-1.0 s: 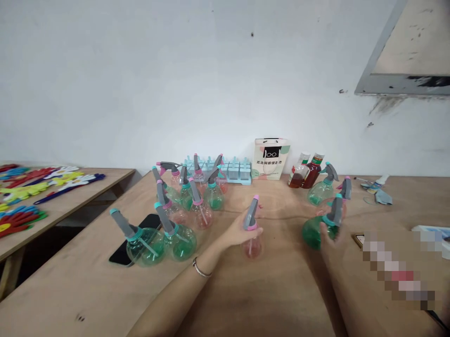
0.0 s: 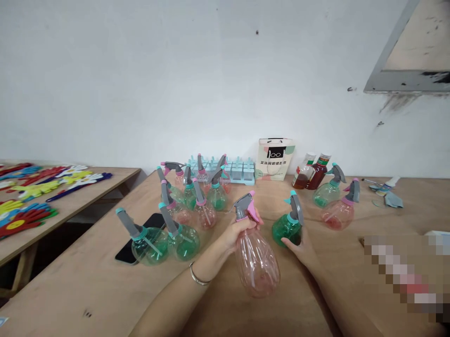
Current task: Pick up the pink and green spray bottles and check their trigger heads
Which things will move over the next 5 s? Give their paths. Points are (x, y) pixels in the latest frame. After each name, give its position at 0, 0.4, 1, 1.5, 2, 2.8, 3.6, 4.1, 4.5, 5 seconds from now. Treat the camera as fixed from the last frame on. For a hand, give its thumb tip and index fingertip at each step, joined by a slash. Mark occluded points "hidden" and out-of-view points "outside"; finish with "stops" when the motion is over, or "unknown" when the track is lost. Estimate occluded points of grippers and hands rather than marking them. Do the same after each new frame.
pink spray bottle: (256, 253) (257, 257) (256, 254) (245, 220) (244, 207) (241, 184) stops
dark green spray bottle: (288, 226) (289, 225) (288, 226) (289, 226) (288, 226) (286, 228) (264, 239) (255, 240) (252, 242) (248, 267)
pink spray bottle: (340, 211) (340, 211) (340, 211) (340, 211) (340, 211) (340, 211) (340, 211) (340, 211) (313, 216) (282, 222)
left hand: (256, 225)/(259, 221) (261, 226)/(262, 222) (262, 227)/(265, 216) (256, 216)/(249, 197) (251, 219)/(241, 200) (246, 196)/(245, 182) (274, 245)/(255, 205) (258, 234)/(254, 209) (260, 226)/(254, 208) (255, 225)/(264, 225)
right hand: (282, 236)/(291, 219) (282, 236)/(292, 220) (282, 236)/(291, 218) (282, 236)/(291, 220) (282, 237)/(292, 218) (279, 239)/(290, 219) (263, 264)/(264, 227) (332, 214)/(371, 215) unknown

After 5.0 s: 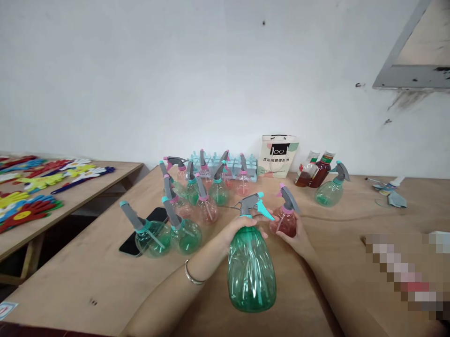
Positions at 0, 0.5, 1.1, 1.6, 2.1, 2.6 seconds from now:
dark green spray bottle: (251, 261) (260, 255) (254, 265) (255, 263) (242, 221) (246, 204)
left hand: (258, 220)/(267, 221) (263, 225)/(264, 217) (270, 229)/(276, 222) (277, 234)/(275, 230) (249, 208)/(244, 192) (245, 213)/(238, 195)

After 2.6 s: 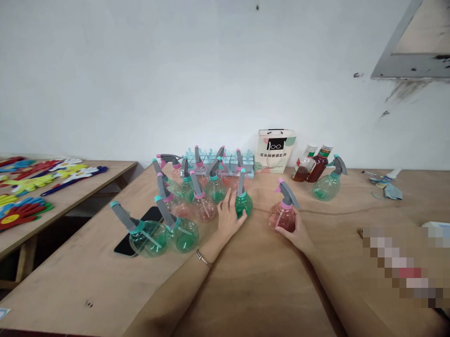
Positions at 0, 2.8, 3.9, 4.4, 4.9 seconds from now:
dark green spray bottle: (243, 200) (233, 187) stops
pink spray bottle: (283, 213) (254, 240) (255, 257) (252, 265) (249, 239)
light green spray bottle: (328, 183) hidden (282, 218) stops
left hand: (242, 209)/(235, 192) (253, 206)/(260, 200) (256, 225)/(259, 222) (257, 231)/(265, 222) (257, 225)/(257, 211)

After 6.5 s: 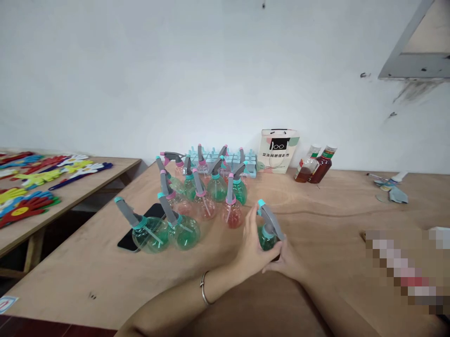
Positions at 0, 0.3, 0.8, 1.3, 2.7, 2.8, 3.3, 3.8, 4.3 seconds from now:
light green spray bottle: (268, 234) (253, 246) (252, 246) (256, 262) (257, 262) (253, 263) (222, 248) (221, 235) (222, 237)
left hand: (276, 242)/(257, 205) (259, 244)/(256, 212) (259, 220)/(263, 215) (265, 231)/(270, 223) (267, 238)/(263, 229) (264, 242)/(260, 229) (233, 233)/(223, 214) (232, 233)/(210, 212) (225, 237)/(212, 218)
right hand: (261, 273)/(265, 230) (277, 253)/(267, 224) (266, 224)/(270, 209) (267, 224)/(270, 209) (269, 226)/(272, 213) stops

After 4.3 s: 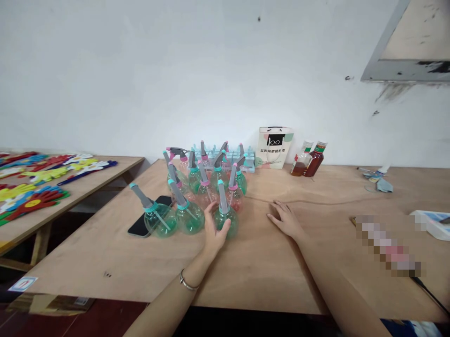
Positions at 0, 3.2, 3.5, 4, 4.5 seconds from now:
light green spray bottle: (226, 218) hidden (299, 184) (312, 184) (315, 179)
left hand: (229, 218)/(217, 202) (242, 213)/(227, 194) (242, 214)/(230, 195) stops

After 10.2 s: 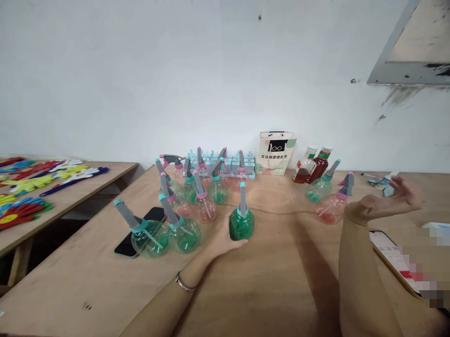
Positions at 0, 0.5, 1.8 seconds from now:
left hand: (245, 239)/(236, 210) (251, 243)/(241, 214) (245, 240)/(242, 220)
right hand: (369, 186)/(387, 181) (247, 214)/(251, 181) unknown

